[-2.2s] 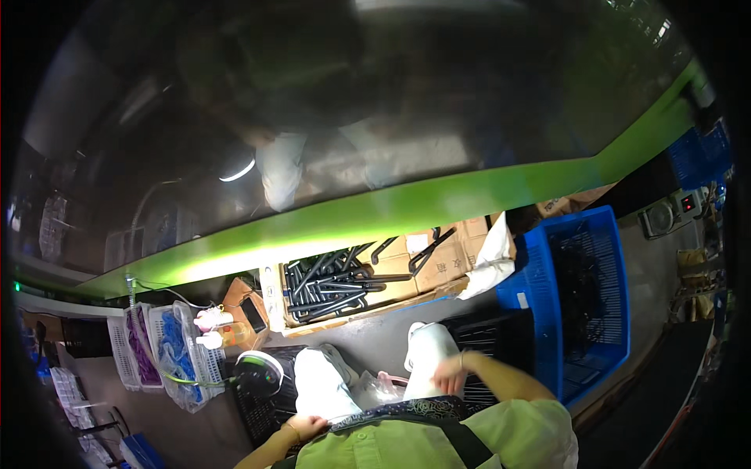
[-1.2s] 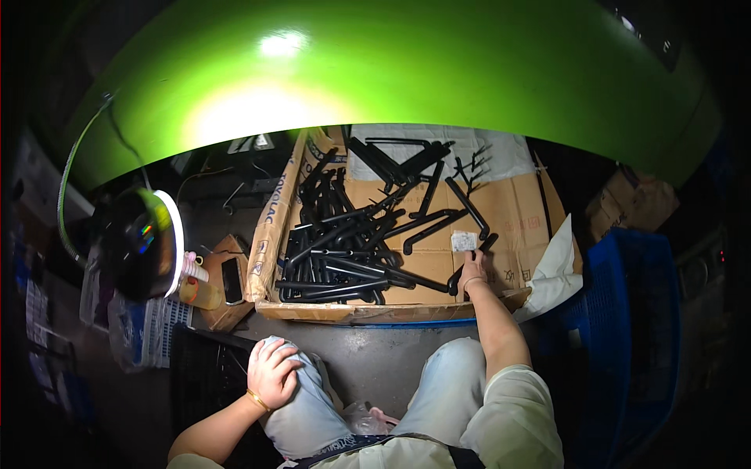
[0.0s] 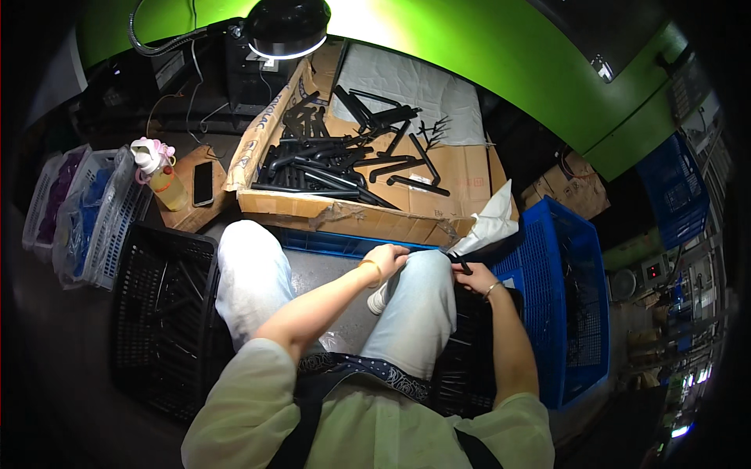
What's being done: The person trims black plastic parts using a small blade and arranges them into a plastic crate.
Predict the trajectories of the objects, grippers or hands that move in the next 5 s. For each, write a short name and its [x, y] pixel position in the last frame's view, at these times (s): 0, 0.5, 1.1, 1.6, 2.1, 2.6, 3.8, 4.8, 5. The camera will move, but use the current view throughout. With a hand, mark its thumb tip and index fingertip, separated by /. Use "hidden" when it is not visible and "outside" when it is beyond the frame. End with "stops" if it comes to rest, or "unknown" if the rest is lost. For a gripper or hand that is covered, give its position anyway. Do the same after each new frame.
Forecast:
small black-handled blade: [461, 264] [463, 275] [484, 291] [458, 292] [455, 306] [287, 235] [306, 252] [339, 224] [348, 216]
left hand: [405, 257]/[405, 253] [412, 251]/[411, 253] [421, 251]/[419, 250] [417, 279]/[412, 271] [383, 292]/[377, 287] [228, 248]/[228, 242] [233, 272]/[231, 274] [203, 202]/[196, 196] [200, 193]/[181, 190]
right hand: [454, 276]/[450, 269] [453, 274]/[450, 272] [474, 281]/[474, 282] [447, 290]/[452, 290] [440, 298]/[439, 300] [279, 244]/[279, 239] [291, 258]/[297, 259] [357, 222]/[352, 221] [352, 223]/[349, 215]

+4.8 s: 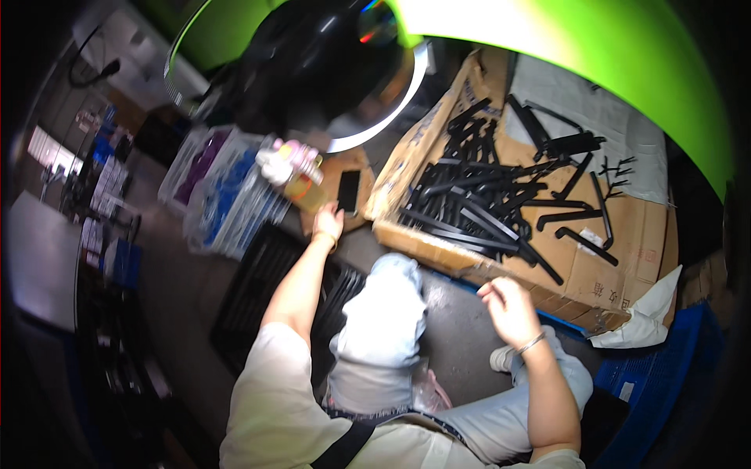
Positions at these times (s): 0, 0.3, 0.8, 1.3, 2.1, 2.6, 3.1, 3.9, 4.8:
white bottle lid with handle: [275, 166] [275, 166] [275, 166] [275, 166] [275, 166] [275, 166] [275, 166] [275, 166] [256, 170]
small black-handled blade: [467, 295] [480, 287] [531, 255] [579, 228] [624, 198] [671, 343] hidden hidden hidden
branched black plastic sprue: [617, 176] [617, 176] [617, 176] [617, 176] [606, 159] [650, 296] hidden hidden hidden
branched black plastic sprue: hidden [530, 158] [530, 158] [530, 158] [530, 158] [530, 158] [530, 158] [535, 161] [697, 318]
left hand: [336, 211]/[329, 203] [337, 197]/[317, 191] [341, 192]/[317, 186] [333, 194]/[306, 190] [343, 192]/[317, 189] [333, 192]/[317, 192] [357, 169]/[351, 151] [490, 310]/[496, 292] [321, 204]/[308, 206]
right hand: [490, 294]/[485, 292] [482, 297]/[482, 286] [529, 259]/[531, 258] [594, 192]/[598, 188] [618, 194]/[620, 188] [672, 330]/[671, 318] [702, 316]/[700, 311] [527, 170]/[529, 172] [704, 327]/[700, 317]

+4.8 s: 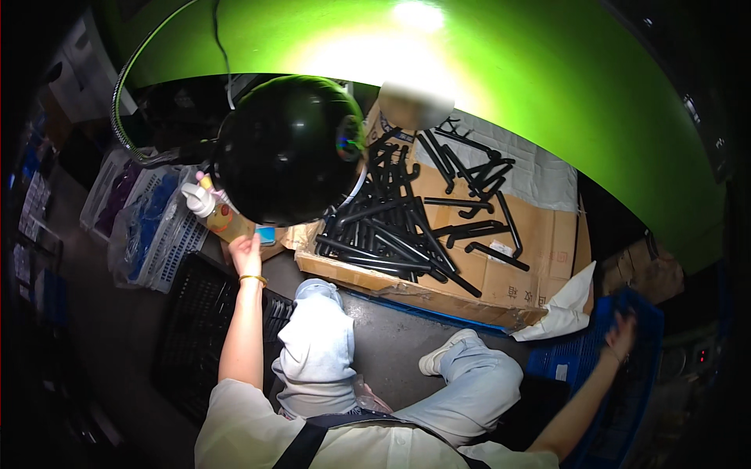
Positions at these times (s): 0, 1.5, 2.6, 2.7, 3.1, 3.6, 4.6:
clear bottle of fruit tea: [228, 222] [219, 228] [227, 228] [229, 226] [226, 227] [241, 243] [376, 356]
white bottle lid with handle: [198, 199] [182, 209] [189, 209] [192, 208] [188, 209] [199, 225] [424, 414]
bunch of black plastic handles: [490, 174] [493, 179] [492, 212] [498, 197] [488, 206] stops
branched black plastic sprue: [454, 127] [454, 127] [454, 127] [454, 127] [446, 165] [519, 209] hidden
left hand: [257, 233]/[243, 234] [214, 215]/[183, 218] [218, 214]/[188, 218] [222, 213]/[192, 217] [219, 214]/[187, 217] [232, 215]/[206, 214] [419, 370]/[354, 312]
right hand: [633, 317]/[628, 309] [479, 189]/[483, 178] [512, 217]/[503, 206] [511, 211]/[507, 198] [430, 192]/[432, 182] [532, 228]/[528, 220] [352, 415]/[417, 294]

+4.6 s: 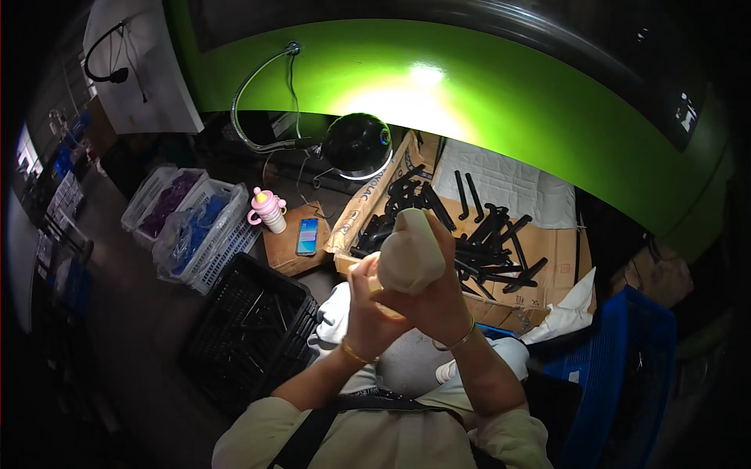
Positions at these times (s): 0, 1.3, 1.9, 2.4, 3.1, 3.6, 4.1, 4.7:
clear bottle of fruit tea: [390, 277] [464, 321] [476, 321] [474, 351] [505, 328] [518, 277] [532, 270] [553, 276]
white bottle lid with handle: [412, 253] [486, 289] [518, 302] [535, 299] [558, 277] [541, 306] hidden hidden
left hand: [423, 311]/[376, 256] [481, 344]/[467, 283] [486, 353]/[485, 280] [457, 381]/[502, 297] [492, 372]/[526, 275] [522, 323]/[517, 275] [552, 338]/[529, 319] [552, 386]/[534, 369]
right hand: [371, 311]/[412, 221] [474, 312]/[496, 249] [507, 340]/[512, 256] [533, 355]/[498, 258] [574, 304]/[545, 251] [544, 321]/[528, 293] [537, 320]/[522, 291] [537, 318]/[525, 291]

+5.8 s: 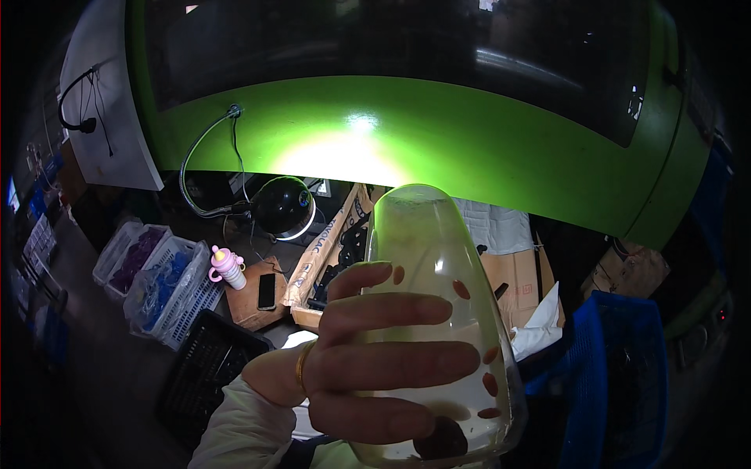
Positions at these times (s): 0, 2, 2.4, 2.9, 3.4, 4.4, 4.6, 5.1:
clear bottle of fruit tea: [435, 322] [444, 335] [444, 342] [446, 346] [442, 348] [427, 340] [413, 341] [412, 346]
left hand: [475, 411]/[426, 413] [476, 429]/[425, 439] [482, 431]/[434, 444] [471, 439]/[437, 454] [476, 436]/[422, 463] [451, 424]/[410, 423] [430, 416]/[402, 394] [419, 391]/[414, 304]
right hand: [491, 345]/[479, 323] [488, 345]/[479, 325] [487, 346]/[478, 325] [488, 345]/[478, 326] [487, 345]/[479, 325] [485, 347]/[477, 326] [485, 346]/[474, 325] [510, 335]/[487, 290]

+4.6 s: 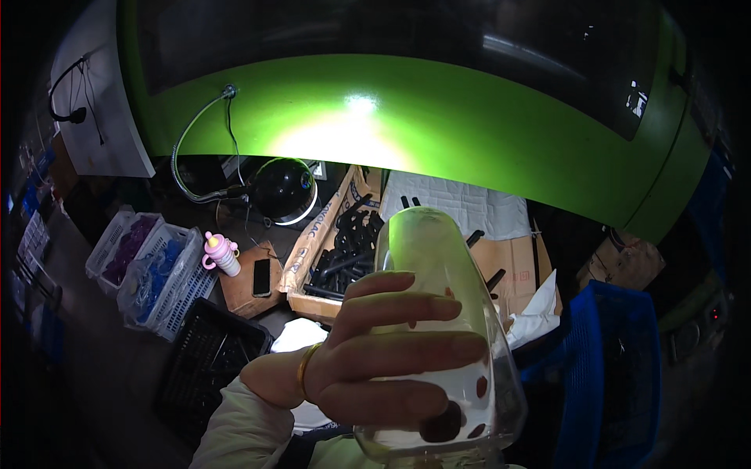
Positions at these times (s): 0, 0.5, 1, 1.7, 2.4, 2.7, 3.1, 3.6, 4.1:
clear bottle of fruit tea: [439, 334] [420, 335] [408, 365] [397, 354] [420, 393] [405, 354] [393, 324] [409, 315] [413, 320]
white bottle lid with handle: hidden [505, 301] [459, 318] [442, 311] [454, 323] [428, 287] [417, 279] [424, 294] [430, 300]
left hand: [454, 412]/[434, 394] [428, 382]/[422, 291] [415, 384]/[442, 333] [419, 362]/[426, 309] [415, 384]/[453, 357] [417, 346]/[425, 305] [416, 334]/[400, 282] [422, 342]/[407, 288] [425, 341]/[406, 294]
right hand: [487, 333]/[475, 312] [517, 323]/[492, 276] [473, 357]/[439, 284] [434, 336]/[433, 293] [455, 329]/[426, 329] [422, 304]/[414, 285] [425, 307]/[451, 277] [401, 320]/[459, 274] [405, 312]/[427, 288]

